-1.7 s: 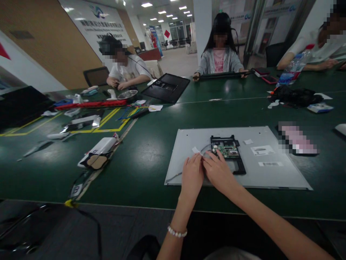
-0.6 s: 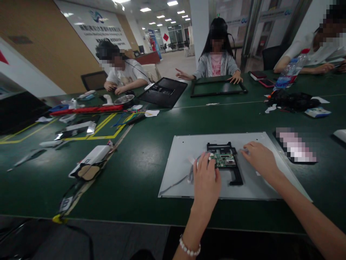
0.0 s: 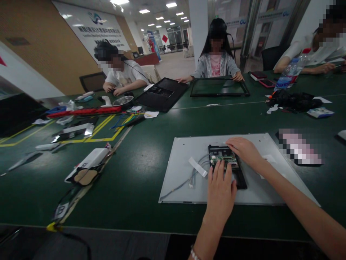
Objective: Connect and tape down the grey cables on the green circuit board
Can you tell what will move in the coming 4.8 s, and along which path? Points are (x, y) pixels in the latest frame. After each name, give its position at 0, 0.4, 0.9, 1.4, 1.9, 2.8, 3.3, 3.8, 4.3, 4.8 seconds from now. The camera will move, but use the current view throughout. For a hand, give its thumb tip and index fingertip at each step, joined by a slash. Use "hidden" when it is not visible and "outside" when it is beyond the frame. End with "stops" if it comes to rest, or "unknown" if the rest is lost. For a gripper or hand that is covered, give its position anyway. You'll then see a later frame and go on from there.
grey metal display panel: (235, 169) (235, 169) (235, 169) (235, 169) (235, 169) (210, 166) (202, 164) (186, 164) (175, 163) (174, 164)
green circuit board in black bracket: (224, 159) (223, 159) (224, 159) (224, 159) (223, 159) (203, 155) (203, 155) (203, 155) (203, 155) (171, 153)
left hand: (232, 181)/(231, 166) (232, 182)/(231, 165) (232, 182)/(231, 165) (239, 187)/(239, 169) (242, 188)/(243, 172) (253, 200)/(253, 184) (243, 193)/(246, 179) (243, 193)/(245, 179) (211, 177)/(214, 164) (186, 164)/(188, 154)
right hand: (230, 146)/(225, 146) (228, 148)/(224, 148) (232, 147)/(226, 144) (272, 175)/(268, 159) (270, 178)/(266, 161) (253, 175)/(251, 159) (250, 180)/(244, 163) (233, 178)/(222, 162) (214, 178)/(207, 162) (210, 178)/(207, 162)

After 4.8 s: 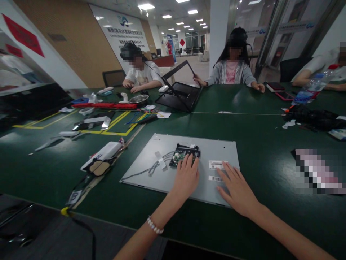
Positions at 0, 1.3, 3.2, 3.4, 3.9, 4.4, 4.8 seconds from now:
green circuit board in black bracket: (184, 157) (168, 147) (166, 145) stops
long white tape strip: (161, 160) (161, 160) (161, 160) (147, 151) (144, 151) (168, 130) (166, 132)
grey cables: (152, 168) (152, 168) (152, 168) (152, 168) (152, 168) (148, 162) (144, 157)
left hand: (196, 169)/(198, 159) (177, 157)/(181, 150) (145, 142)/(143, 136) (144, 146)/(144, 141) (141, 144)/(141, 143) (162, 128)/(162, 127) (154, 135)/(151, 131)

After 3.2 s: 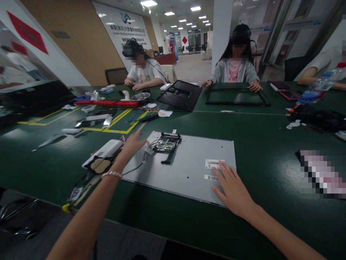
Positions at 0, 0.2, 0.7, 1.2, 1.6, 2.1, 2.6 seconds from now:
grey metal display panel: (187, 167) (187, 167) (187, 167) (187, 167) (187, 167) (177, 171) (173, 170)
green circuit board in black bracket: (167, 144) (167, 144) (167, 144) (167, 144) (167, 144) (161, 146) (158, 145)
long white tape strip: (148, 149) (148, 150) (145, 149) (170, 128) (167, 130) stops
grey cables: (144, 159) (144, 159) (144, 159) (144, 158) (145, 156) (119, 171) (119, 171)
left hand: (147, 141)/(144, 134) (145, 145)/(145, 139) (143, 143)/(142, 142) (163, 127)/(164, 125) (155, 134)/(153, 129) (155, 147)/(152, 145) (168, 151)/(161, 143)
right hand: (214, 187)/(213, 168) (214, 187)/(213, 169) (214, 188)/(213, 169) (214, 187)/(213, 169) (214, 187)/(213, 169) (205, 192)/(205, 172) (201, 191)/(201, 172)

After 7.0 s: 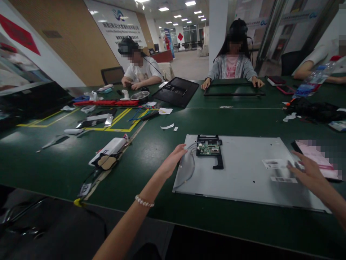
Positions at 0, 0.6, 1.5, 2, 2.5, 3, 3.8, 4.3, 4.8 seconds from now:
green circuit board in black bracket: (208, 147) (212, 148) (238, 157) (237, 159) (232, 160) (231, 158) stops
small white tape piece: (176, 129) (176, 129) (176, 129) (176, 129) (176, 129) (176, 129) (177, 127) (202, 134) (236, 145)
grey cables: (188, 162) (188, 162) (199, 171) (199, 173) (196, 171) stops
left hand: (188, 151)/(188, 146) (200, 158)/(207, 137) (224, 168)/(231, 144) (224, 171)/(228, 144) (198, 143)/(199, 130) (173, 128)/(173, 124) (173, 130)/(177, 129) (206, 131)/(210, 130) (233, 146)/(233, 148)
right hand: (288, 167)/(290, 152) (225, 162)/(224, 135) (247, 167)/(245, 141) (244, 167)/(242, 146) (240, 168)/(239, 146) (239, 167)/(240, 144) (240, 166)/(241, 143) stops

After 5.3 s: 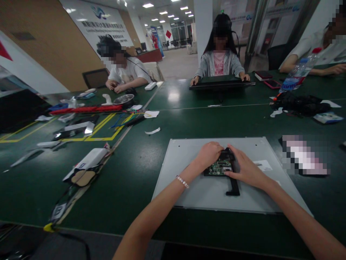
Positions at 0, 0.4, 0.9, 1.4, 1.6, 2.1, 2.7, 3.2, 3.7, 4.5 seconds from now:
green circuit board in black bracket: (219, 164) (219, 164) (219, 165) (219, 165) (219, 165) (219, 165) (218, 168) (215, 171) stops
long white tape strip: (152, 131) (152, 131) (152, 131) (152, 131) (153, 133) (155, 130) (192, 174) stops
left hand: (220, 151)/(223, 152) (221, 151)/(225, 151) (219, 147)/(223, 145) (150, 136)/(146, 131) (146, 135)/(139, 133) (148, 131)/(150, 129) (186, 165)/(190, 166) (187, 169)/(191, 164) (186, 169)/(189, 165) (190, 174)/(193, 170)
right hand: (227, 172)/(228, 145) (227, 171)/(228, 145) (228, 172)/(229, 146) (237, 160)/(239, 141) (237, 159)/(238, 141) (237, 159)/(239, 141) (228, 172)/(222, 154) (204, 198)/(194, 184) (199, 199)/(193, 190) (197, 203)/(190, 187)

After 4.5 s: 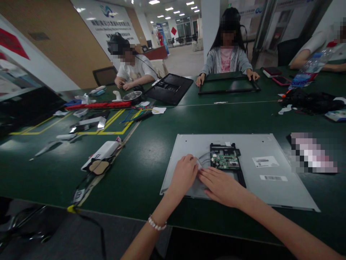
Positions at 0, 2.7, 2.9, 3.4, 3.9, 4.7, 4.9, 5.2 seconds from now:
grey metal display panel: (232, 168) hidden (214, 167) (207, 166) (190, 164) (172, 163) (169, 162) (168, 162)
long white tape strip: (198, 164) (141, 159) stops
left hand: (196, 165)/(199, 162) (280, 213)/(275, 189) (281, 214)/(276, 190) (277, 213)/(273, 189) (275, 216)/(273, 190) (272, 218)/(272, 193) (270, 217)/(271, 192) (230, 195)/(232, 176)

